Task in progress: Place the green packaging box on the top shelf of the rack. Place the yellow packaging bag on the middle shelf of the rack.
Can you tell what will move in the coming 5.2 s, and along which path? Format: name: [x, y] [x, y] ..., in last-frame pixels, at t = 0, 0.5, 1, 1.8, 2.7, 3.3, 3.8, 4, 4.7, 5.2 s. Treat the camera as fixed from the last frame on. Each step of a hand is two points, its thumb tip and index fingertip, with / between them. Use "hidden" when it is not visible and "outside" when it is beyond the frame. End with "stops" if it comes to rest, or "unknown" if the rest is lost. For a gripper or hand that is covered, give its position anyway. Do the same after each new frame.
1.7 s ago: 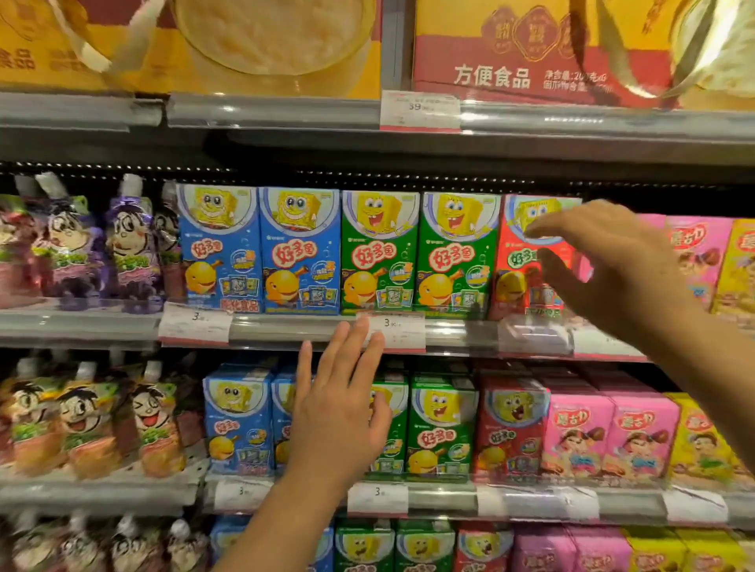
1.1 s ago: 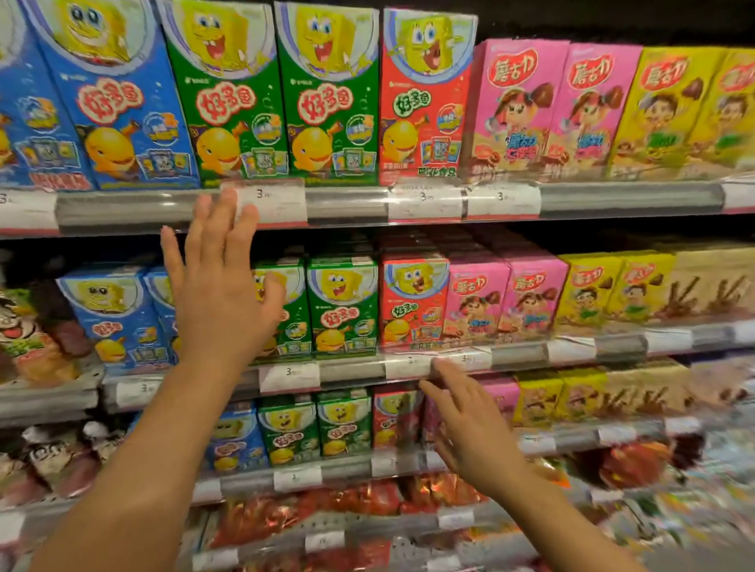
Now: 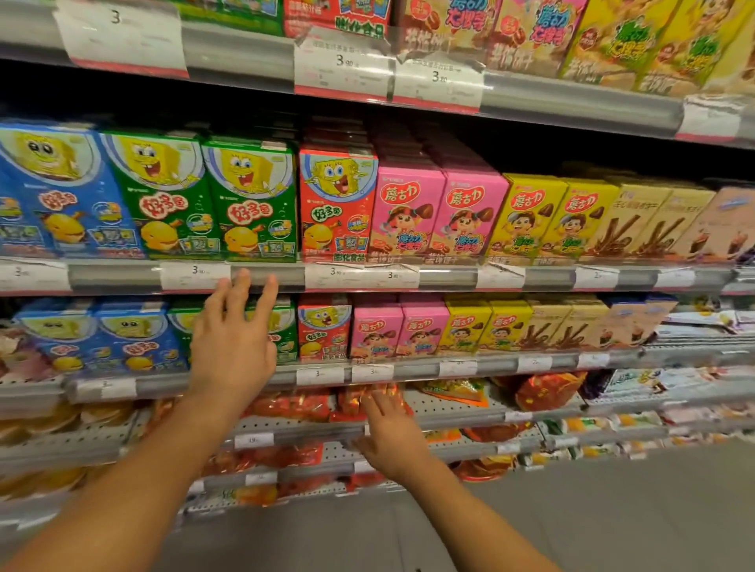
yellow orange-peel candy bag: [454, 392] [454, 392] [454, 392] [454, 392] [454, 392] [453, 372] [431, 407] [427, 422] [276, 467] [179, 536]
left hand: [260, 350]/[261, 285] [293, 364]/[282, 301] [326, 421]/[328, 373] [329, 406]/[328, 375] [345, 458]/[339, 422] [341, 466]/[335, 423] [342, 467]/[338, 426] [343, 452]/[342, 423] [271, 481]/[271, 463] [185, 547]/[174, 541]
right hand: [358, 436]/[365, 394] [372, 421]/[376, 368] [365, 423]/[376, 372] [371, 415]/[380, 387] [385, 449]/[398, 415] [454, 380]/[481, 380] [441, 396]/[442, 405] [438, 411]/[436, 422] [289, 458]/[291, 456] [196, 404]/[223, 389]

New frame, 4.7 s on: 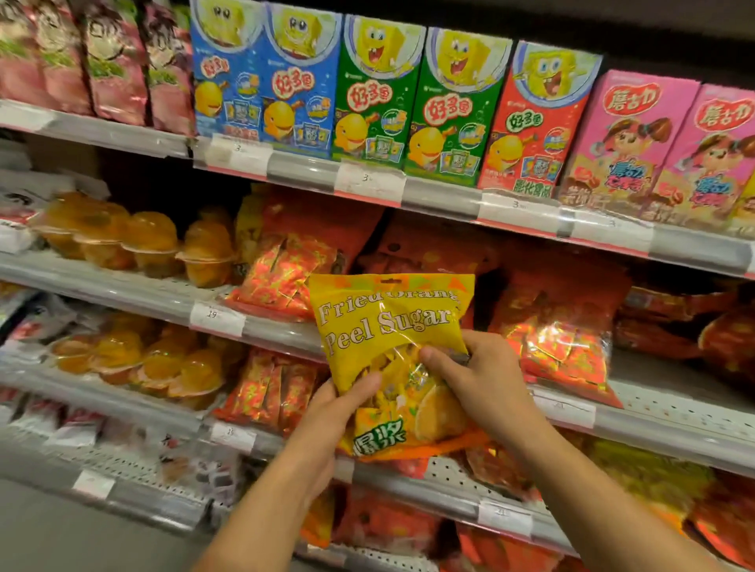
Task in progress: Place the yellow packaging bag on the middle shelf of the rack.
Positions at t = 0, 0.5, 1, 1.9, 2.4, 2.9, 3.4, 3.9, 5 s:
yellow orange-peel candy bag: [395, 363] [206, 448] [214, 457] [249, 415] [235, 325] [278, 255] [299, 258] [295, 250] [343, 266]
red bag of gold-printed candies: [301, 257] [290, 260] [314, 269] [409, 301] [416, 301] [419, 301] [414, 299] [413, 301] [674, 390]
left hand: [383, 380]/[381, 370] [208, 472]/[198, 457] [213, 482]/[212, 455] [235, 456]/[231, 423] [211, 340]/[195, 321] [245, 236]/[243, 233] [274, 249]/[243, 222] [326, 282]/[305, 241] [417, 370]/[414, 318]
right hand: [421, 352]/[422, 354] [304, 259]/[333, 279] [313, 272]/[344, 283] [437, 307]/[458, 322] [440, 308]/[453, 323] [444, 309]/[454, 316] [438, 304]/[452, 319] [434, 308]/[451, 323] [707, 411]/[724, 429]

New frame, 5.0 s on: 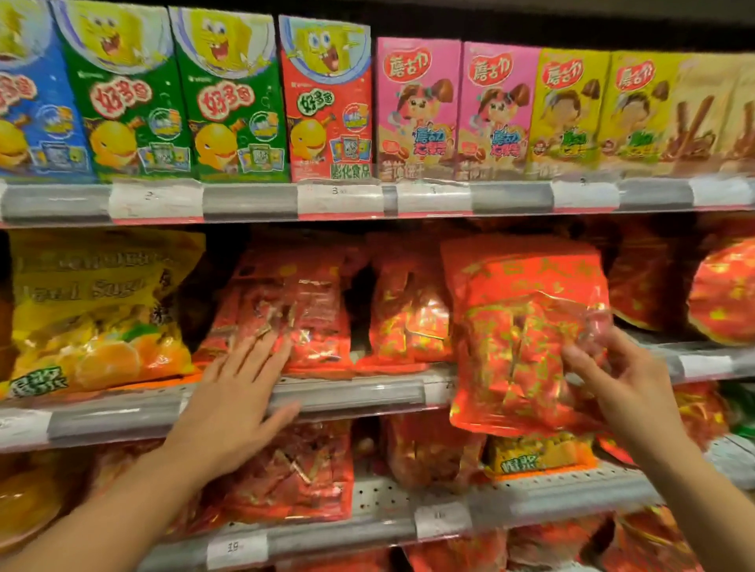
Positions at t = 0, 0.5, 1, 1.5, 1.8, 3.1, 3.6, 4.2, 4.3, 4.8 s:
red bag of gold-printed candies: [527, 336] [553, 343] [592, 298] [540, 284] stops
yellow orange-peel candy bag: [540, 455] [540, 455] [540, 455] [540, 455] [540, 455] [555, 437] [553, 439] [566, 471] [568, 478] [584, 546]
left hand: [297, 400]/[285, 342] [413, 372]/[410, 309] [455, 395]/[444, 325] [448, 395]/[437, 329] [449, 392]/[436, 328] [447, 393]/[438, 327] [444, 394]/[436, 328] [444, 392]/[438, 328] [444, 394]/[438, 329] [428, 410]/[438, 352]
right hand: [563, 345]/[583, 356] [590, 363]/[608, 370] [625, 297]/[636, 309] [569, 298]/[567, 282] [565, 293]/[575, 307] [565, 438]/[591, 473] [571, 422]/[586, 451] [587, 456]/[599, 490] [596, 470]/[605, 502] [602, 547]/[601, 524]

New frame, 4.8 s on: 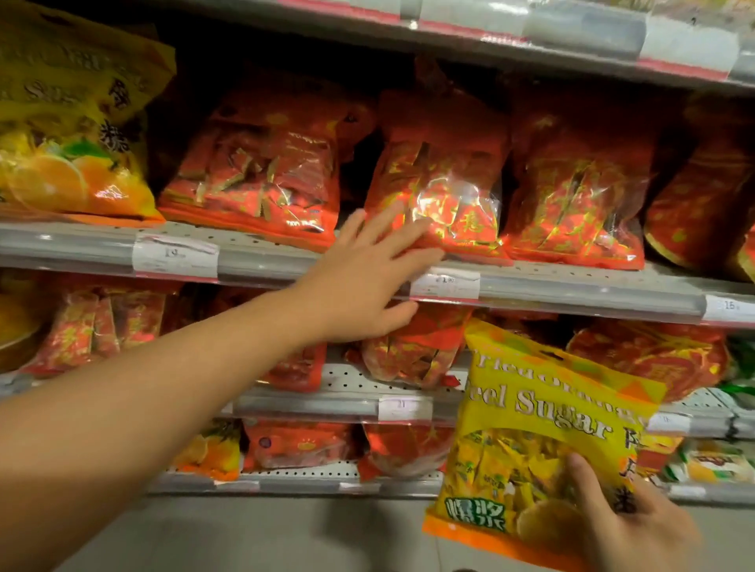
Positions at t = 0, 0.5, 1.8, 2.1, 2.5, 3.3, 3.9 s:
yellow orange-peel candy bag: [545, 448] [459, 449] outside outside outside outside [37, 456]
red bag of red-and-gold packets: [100, 324] [100, 324] [82, 327] [89, 321] [79, 321] [228, 356] [289, 364]
left hand: [410, 299]/[435, 240] [352, 307]/[386, 231] outside outside outside outside [16, 504]/outside
right hand: [560, 454]/[564, 436] [504, 480]/[500, 476] [99, 333]/[157, 341] [102, 333]/[144, 356] [103, 321]/[135, 338] [236, 373]/[266, 353] [296, 393]/[317, 370]

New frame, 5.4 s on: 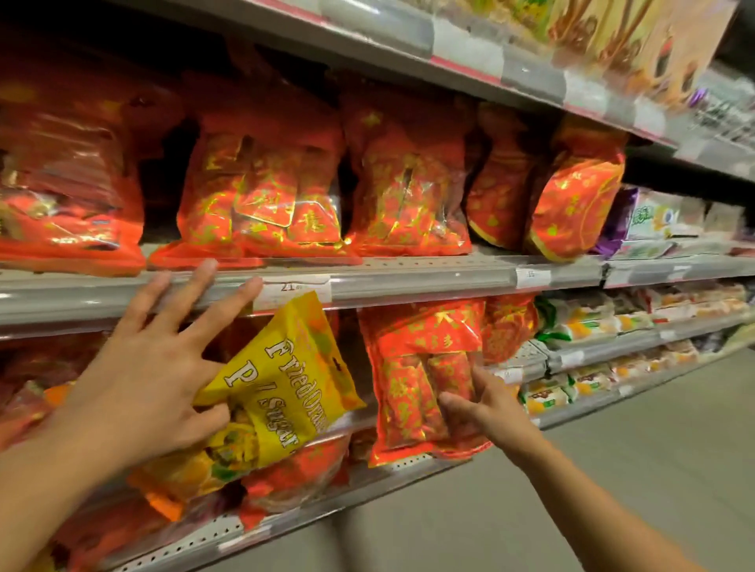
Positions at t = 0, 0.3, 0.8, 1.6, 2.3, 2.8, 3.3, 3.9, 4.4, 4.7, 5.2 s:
yellow orange-peel candy bag: [254, 407] [235, 423] [232, 429] [242, 425] [264, 416] [262, 424] [146, 520] outside outside stops
red bag of red-and-gold packets: [425, 380] [398, 351] stops
left hand: [225, 420]/[237, 392] [212, 425]/[218, 402] [215, 430]/[207, 412] [224, 424]/[221, 406] [253, 399]/[238, 387] [207, 408]/[215, 403] outside outside outside outside outside
right hand: [440, 395]/[445, 372] [409, 355]/[414, 339] [401, 352]/[408, 340] [397, 362]/[407, 353] [317, 461]/[319, 445] [283, 454]/[295, 420] [203, 486]/[204, 477] outside outside [9, 379]/outside [94, 400]/[86, 310]

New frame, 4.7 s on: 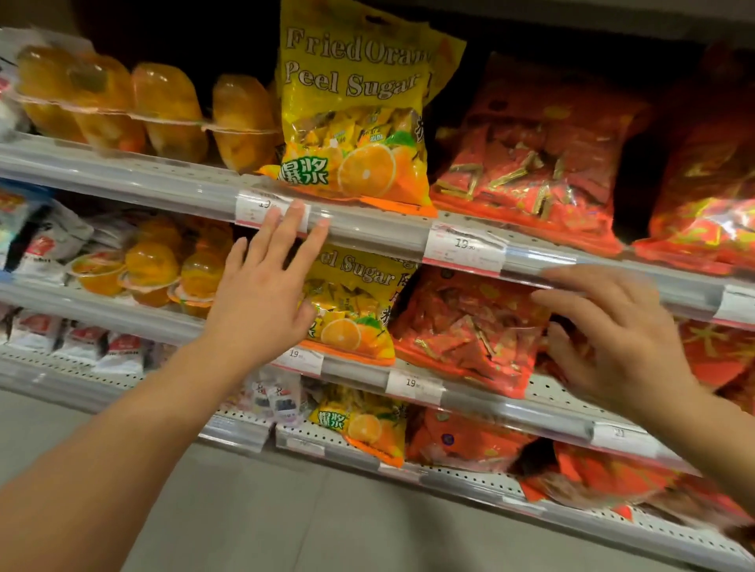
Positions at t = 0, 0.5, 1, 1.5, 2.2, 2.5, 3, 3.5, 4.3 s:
red candy bag with clear window: [714, 354] [714, 354] [714, 354] [655, 367] [648, 370] [607, 358] [607, 358] [607, 358] hidden
left hand: [304, 304]/[316, 223] [399, 388]/[380, 333] [407, 364]/[391, 324] [508, 390]/[494, 335] [515, 396]/[498, 335] [518, 396]/[502, 333] [546, 343]/[561, 308] [494, 298]/[513, 254] [570, 360]/[519, 254]
right hand: [555, 317]/[542, 290] [560, 348]/[577, 280] [569, 366]/[574, 284] [655, 367]/[713, 364] [671, 366]/[691, 367] outside [659, 374]/[678, 303] [636, 364]/[679, 296] outside

